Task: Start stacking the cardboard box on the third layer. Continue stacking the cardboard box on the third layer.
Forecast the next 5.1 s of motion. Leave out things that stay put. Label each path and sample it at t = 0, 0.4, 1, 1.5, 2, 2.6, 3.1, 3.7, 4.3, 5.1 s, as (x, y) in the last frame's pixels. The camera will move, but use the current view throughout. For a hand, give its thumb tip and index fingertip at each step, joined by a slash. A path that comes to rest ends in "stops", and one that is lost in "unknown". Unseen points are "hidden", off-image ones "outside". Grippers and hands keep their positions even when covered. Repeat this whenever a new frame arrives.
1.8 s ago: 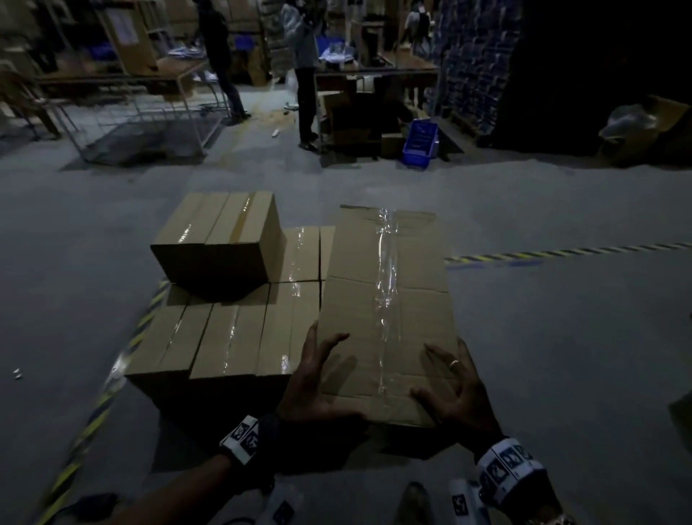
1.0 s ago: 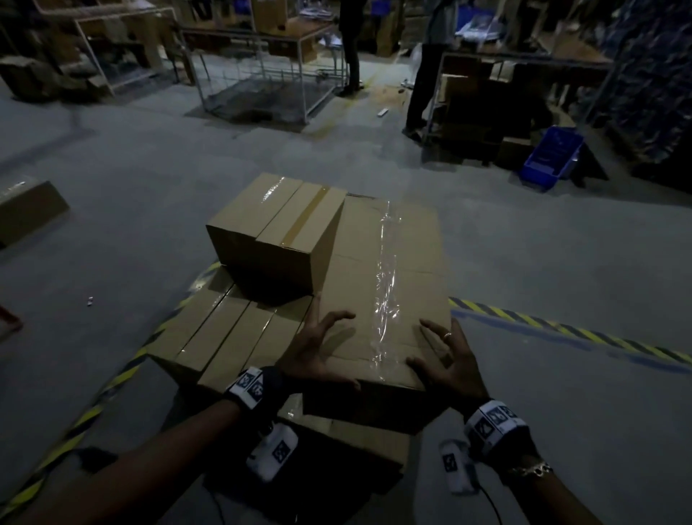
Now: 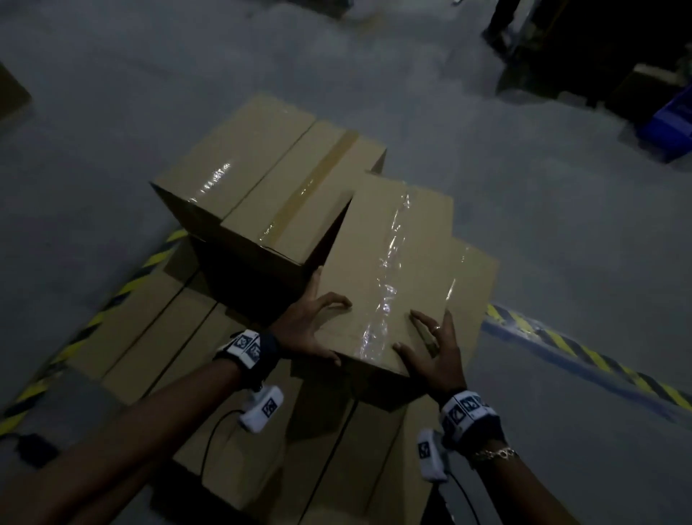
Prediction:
cardboard box with wrinkled clear tape: (387, 276) (387, 273) (384, 257) (385, 242) (387, 235) (387, 235) (378, 238) stops
left hand: (342, 362)/(348, 304) (344, 352)/(348, 303) (314, 327)/(330, 277) (301, 294)/(312, 265) (301, 286)/(310, 263) (303, 285)/(312, 264) (339, 301)/(333, 272) (308, 383)/(312, 335) outside unknown
right hand: (394, 347)/(424, 305) (392, 357)/(406, 314) (386, 350)/(397, 309) (387, 331)/(400, 295) (386, 324)/(398, 291) (389, 323)/(397, 290) (392, 318)/(402, 295) (361, 403)/(393, 377) outside unknown

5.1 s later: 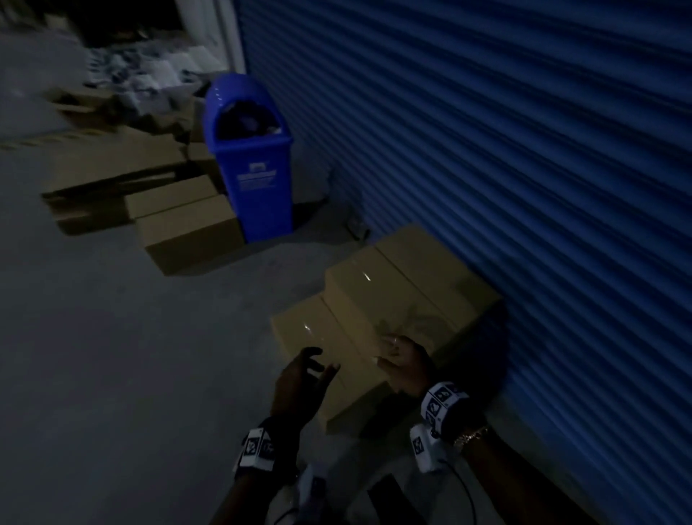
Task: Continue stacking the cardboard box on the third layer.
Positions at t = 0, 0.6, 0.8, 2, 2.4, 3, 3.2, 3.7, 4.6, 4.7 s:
cardboard box with clear tape: (384, 306) (384, 306) (384, 306) (379, 305) (379, 306) (382, 320) (381, 328) (360, 396) outside outside
left hand: (338, 365)/(323, 350) (386, 306)/(375, 302) (397, 304)/(383, 301) (404, 349)/(375, 335) (392, 356)/(366, 335) (419, 354)/(382, 341) (430, 364)/(389, 350) (481, 452)/(420, 459) outside outside
right hand: (374, 361)/(378, 339) (419, 289)/(430, 272) (425, 292)/(430, 276) (425, 341)/(419, 326) (421, 337)/(415, 312) (428, 346)/(421, 319) (439, 352)/(424, 321) (474, 408)/(434, 363) outside/(201, 515) outside

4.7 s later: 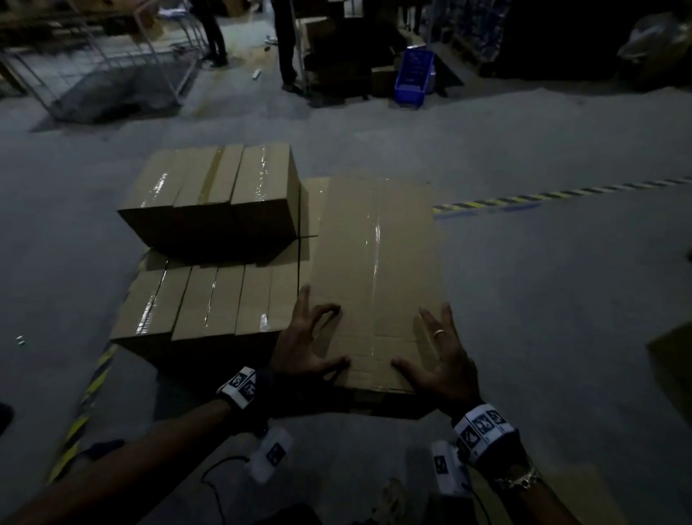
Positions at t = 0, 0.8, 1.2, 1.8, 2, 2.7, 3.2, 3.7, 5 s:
cardboard box with clear tape: (377, 284) (337, 187) (322, 157) (318, 142) (319, 150) (318, 178) (316, 174) (316, 169) (316, 168)
left hand: (351, 362)/(338, 308) (328, 227)/(314, 197) (314, 186)/(303, 161) (313, 157)/(303, 148) (316, 162)/(307, 157) (314, 216)/(310, 201) (301, 216)/(300, 191) (294, 209)/(298, 185) (290, 204)/(293, 188)
right hand: (394, 363)/(422, 308) (357, 221)/(367, 194) (339, 182)/(347, 160) (333, 155)/(337, 146) (334, 163)/(338, 155) (333, 203)/(336, 185) (338, 205)/(335, 181) (336, 199)/(335, 177) (337, 197)/(335, 183)

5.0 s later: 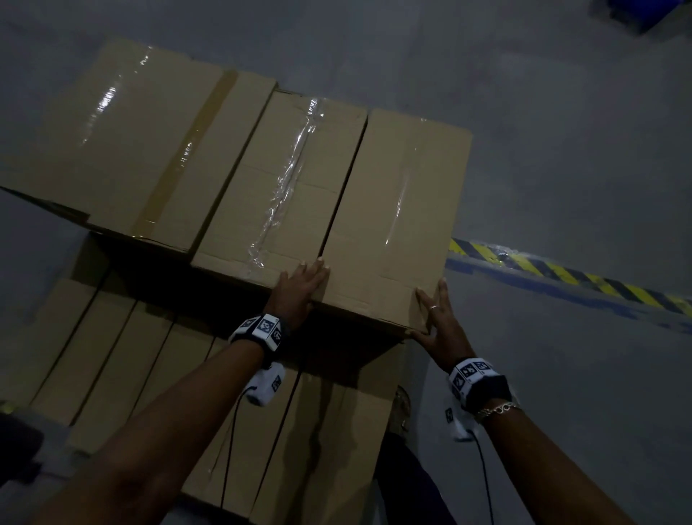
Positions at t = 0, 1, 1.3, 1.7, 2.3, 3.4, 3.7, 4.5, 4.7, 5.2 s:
left hand: (307, 306)/(326, 265) (335, 334)/(345, 302) (315, 421)/(327, 365) outside outside unknown
right hand: (410, 332)/(419, 290) (397, 352)/(407, 309) (365, 422)/(398, 365) outside unknown

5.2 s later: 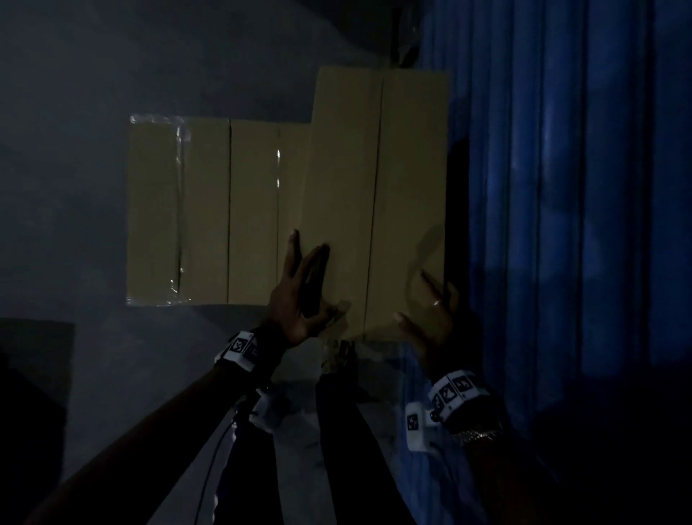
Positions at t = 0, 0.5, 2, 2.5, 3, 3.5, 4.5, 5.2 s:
cardboard box with clear tape: (374, 206) (326, 218) outside outside outside outside outside outside
left hand: (344, 301)/(324, 245) (280, 324)/(254, 255) unknown
right hand: (391, 315)/(425, 277) (349, 320)/(369, 261) unknown

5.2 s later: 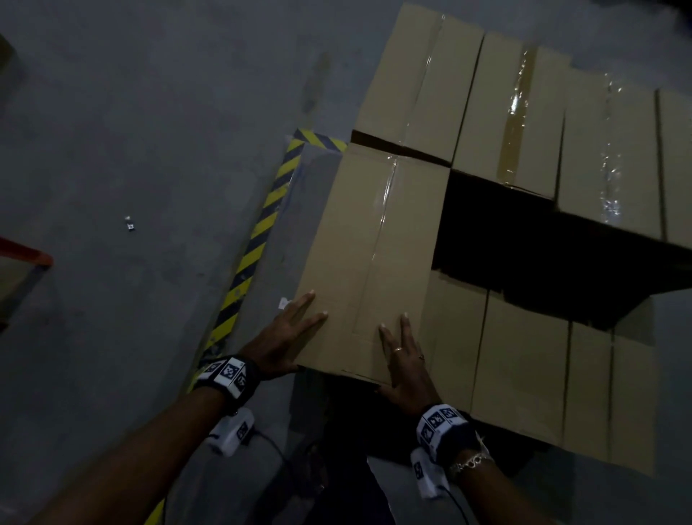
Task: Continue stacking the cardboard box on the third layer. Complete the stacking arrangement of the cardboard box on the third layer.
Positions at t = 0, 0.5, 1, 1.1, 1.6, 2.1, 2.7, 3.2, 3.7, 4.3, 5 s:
cardboard box with clear tape: (373, 263) (374, 251) (377, 252) (376, 252) (373, 253) (383, 253) (383, 253) (383, 253) hidden hidden hidden
left hand: (310, 372)/(325, 307) (308, 359)/(328, 298) (314, 362)/(332, 299) (312, 362)/(331, 299) (313, 362)/(332, 301) (352, 353)/(355, 314) outside/(486, 457) outside outside outside outside
right hand: (376, 387)/(384, 323) (378, 377)/(386, 316) (386, 377)/(392, 318) (386, 377)/(392, 319) (383, 376)/(391, 320) (391, 365)/(410, 317) outside/(557, 522) outside outside outside outside

